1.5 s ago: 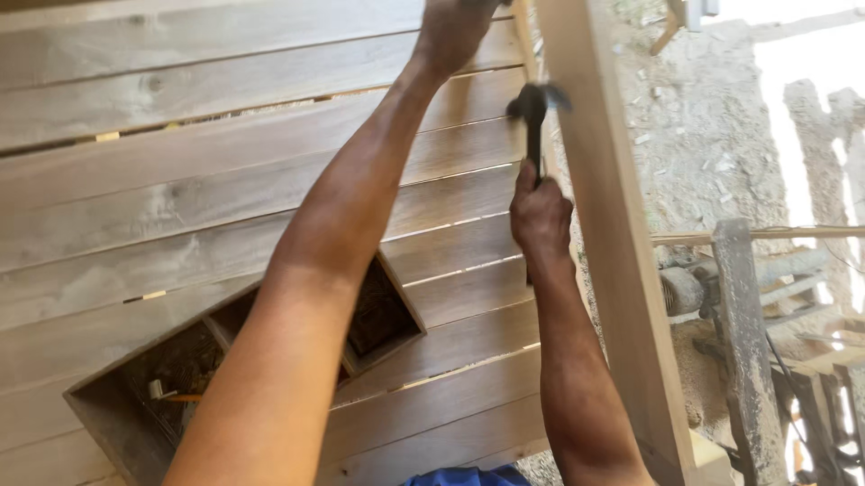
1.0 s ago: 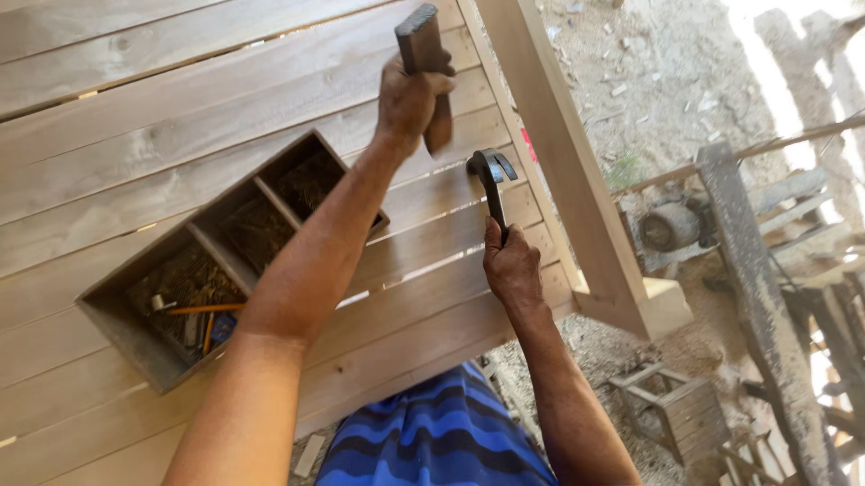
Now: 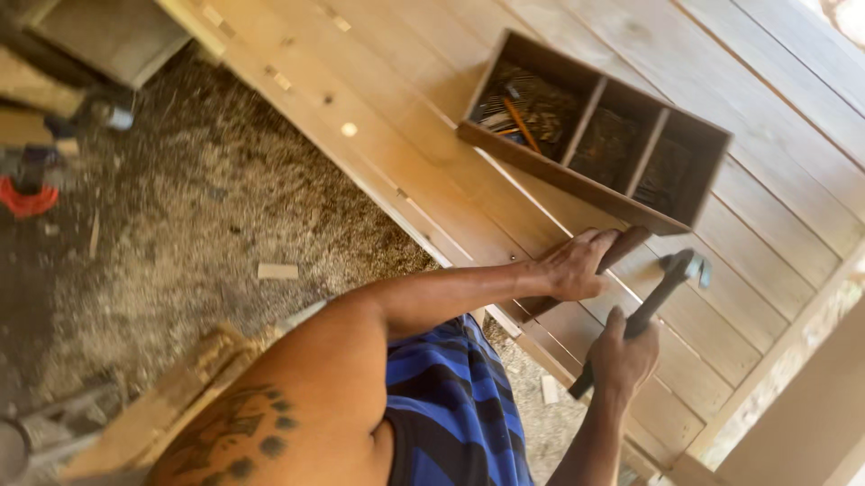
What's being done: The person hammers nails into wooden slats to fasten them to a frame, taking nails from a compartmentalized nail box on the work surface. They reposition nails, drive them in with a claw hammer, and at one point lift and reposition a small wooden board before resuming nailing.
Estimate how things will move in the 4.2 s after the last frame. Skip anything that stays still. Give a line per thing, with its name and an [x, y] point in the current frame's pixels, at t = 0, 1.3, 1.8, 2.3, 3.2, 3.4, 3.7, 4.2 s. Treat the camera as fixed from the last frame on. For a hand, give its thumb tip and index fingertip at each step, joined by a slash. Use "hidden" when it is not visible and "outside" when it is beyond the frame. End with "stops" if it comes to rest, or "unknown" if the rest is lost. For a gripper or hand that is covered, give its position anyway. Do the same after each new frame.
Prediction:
black claw hammer: [646, 311] [671, 349] [701, 355] hidden hidden hidden hidden hidden
dark reddish wooden block: [584, 270] [590, 257] [605, 250] [639, 255] stops
left hand: [613, 278]/[622, 231] [590, 277]/[630, 245] [653, 266]/[696, 251] [658, 456]/[689, 462] outside outside outside outside
right hand: [612, 308]/[619, 326] [626, 354]/[681, 380] [635, 353]/[709, 384] [678, 453]/[695, 454] outside outside outside outside

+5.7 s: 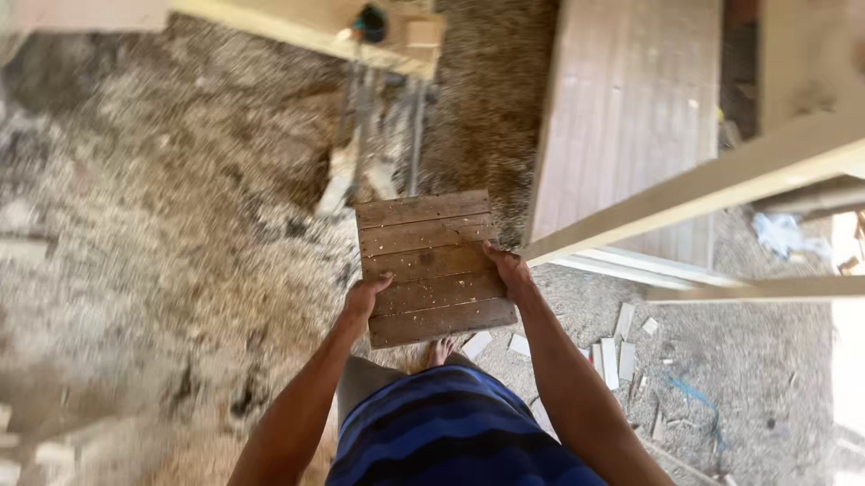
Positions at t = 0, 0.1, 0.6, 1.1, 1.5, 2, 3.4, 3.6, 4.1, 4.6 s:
small wooden plank-top stool: [432, 267] [460, 253] [514, 161] [537, 85] [547, 38] outside outside stops
left hand: [392, 274]/[392, 275] [416, 254]/[414, 254] [481, 134]/[467, 141] [509, 48]/[491, 71] outside/[497, 21] outside outside outside outside outside
right hand: [477, 237]/[482, 246] [510, 226]/[508, 235] [586, 143]/[565, 158] [598, 72]/[576, 88] [603, 25]/[589, 45] outside outside outside outside outside

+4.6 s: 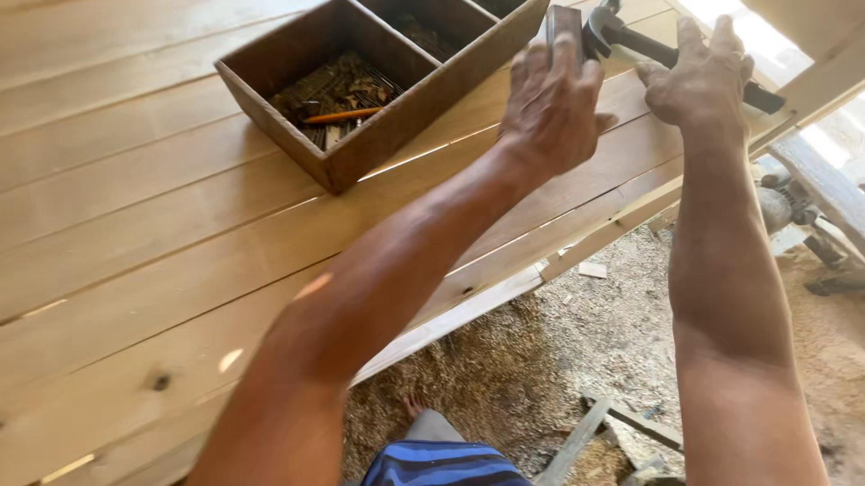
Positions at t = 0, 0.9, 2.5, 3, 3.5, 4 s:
black claw hammer: [655, 51] [448, 106] outside outside outside outside
dark reddish wooden block: [562, 40] [386, 70] hidden outside outside outside
wooden three-compartment nail box: [385, 68] [241, 130] hidden outside outside outside
left hand: [611, 119]/[589, 72] [363, 108]/[332, 27] unknown
right hand: [638, 62]/[678, 24] [464, 114]/[487, 107] outside outside outside outside

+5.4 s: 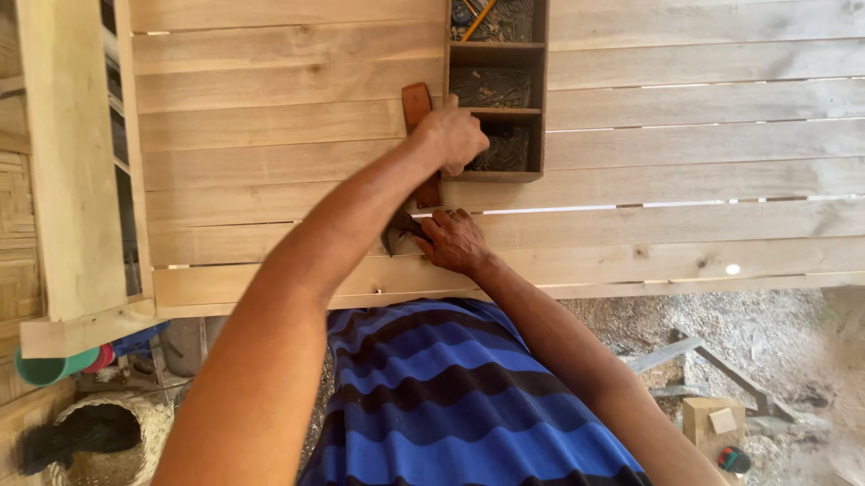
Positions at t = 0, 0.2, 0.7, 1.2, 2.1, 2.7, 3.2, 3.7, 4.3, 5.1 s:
black claw hammer: [416, 232] [414, 230] [405, 201] [416, 189] [358, 224] [204, 253] [208, 261] [203, 256] [198, 250] [205, 251]
left hand: [455, 163]/[468, 149] [485, 149]/[494, 106] [490, 135]/[482, 149] [494, 121]/[492, 131] [171, 276]/[163, 277] [166, 269]/[158, 272] [183, 269]/[162, 271] [183, 266]/[167, 269] [211, 240]/[181, 290] [213, 243]/[176, 292]
right hand: [413, 240]/[423, 229] [415, 241]/[426, 232] [416, 239]/[417, 217] [436, 230]/[436, 208] [369, 245]/[392, 233] [215, 258]/[251, 255] [215, 261]/[242, 256] [214, 258]/[241, 255] [211, 256]/[239, 254] [206, 259]/[222, 251]

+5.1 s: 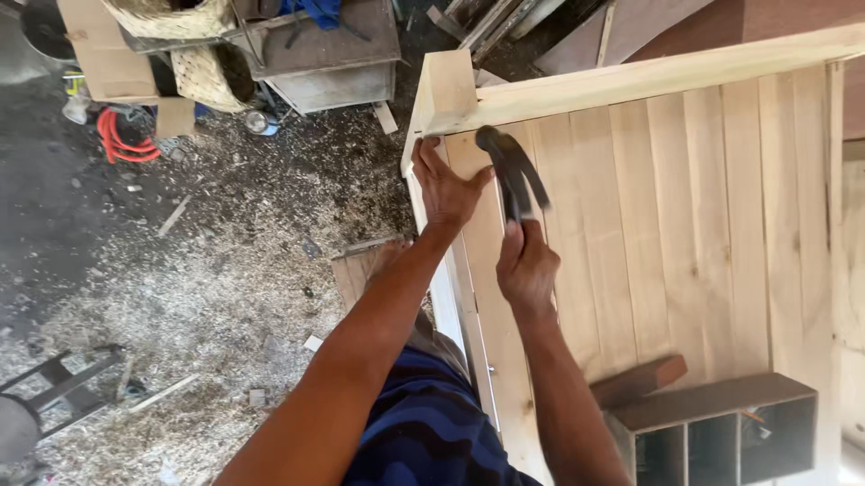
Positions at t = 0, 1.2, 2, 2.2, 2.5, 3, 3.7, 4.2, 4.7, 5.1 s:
black claw hammer: [512, 203] [585, 349] [575, 335] [591, 330] [623, 317] [706, 222] [774, 186] [824, 110] [831, 114] [818, 120]
left hand: [494, 172]/[434, 135] [660, 344]/[664, 339] [629, 423]/[626, 413] [673, 422]/[670, 414] [742, 246]/[743, 249] [719, 118]/[732, 110] [780, 81]/[781, 76] stops
right hand: [509, 211]/[508, 212] [578, 359]/[564, 368] [553, 370]/[551, 369] [572, 361]/[559, 365] [618, 328]/[596, 347] [691, 231]/[679, 249] [770, 196]/[739, 217] [824, 120]/[787, 151] [819, 126]/[787, 155] [802, 137]/[774, 167]

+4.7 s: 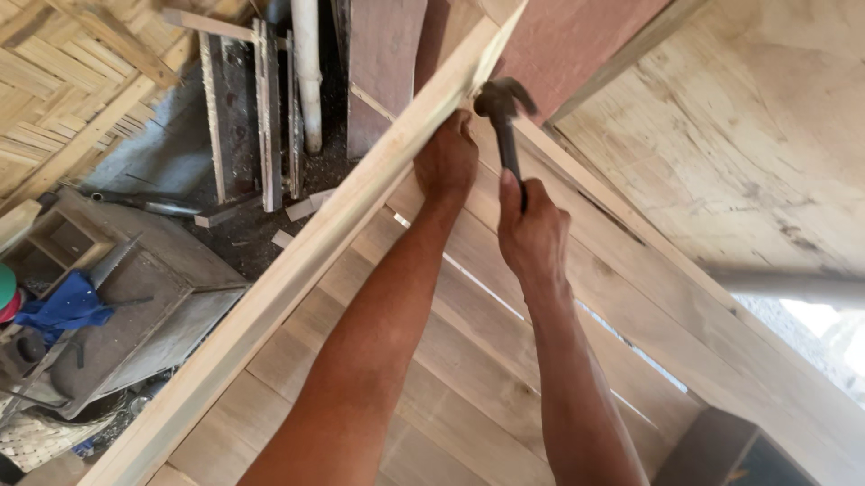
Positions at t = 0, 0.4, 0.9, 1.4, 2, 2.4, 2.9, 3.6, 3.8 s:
black claw hammer: [508, 151] [509, 155] [530, 400] [520, 467] [528, 450] [532, 462] [495, 326] [494, 171] [478, 175]
left hand: [467, 123]/[464, 115] [468, 122]/[466, 116] [560, 289]/[564, 272] outside outside [498, 293]/[509, 284] [436, 140]/[435, 136] stops
right hand: [506, 173]/[513, 205] [508, 182]/[517, 215] [522, 422]/[524, 441] outside [519, 465]/[529, 477] [526, 481]/outside [495, 345]/[499, 369] [488, 196]/[491, 228] [479, 197]/[485, 229]

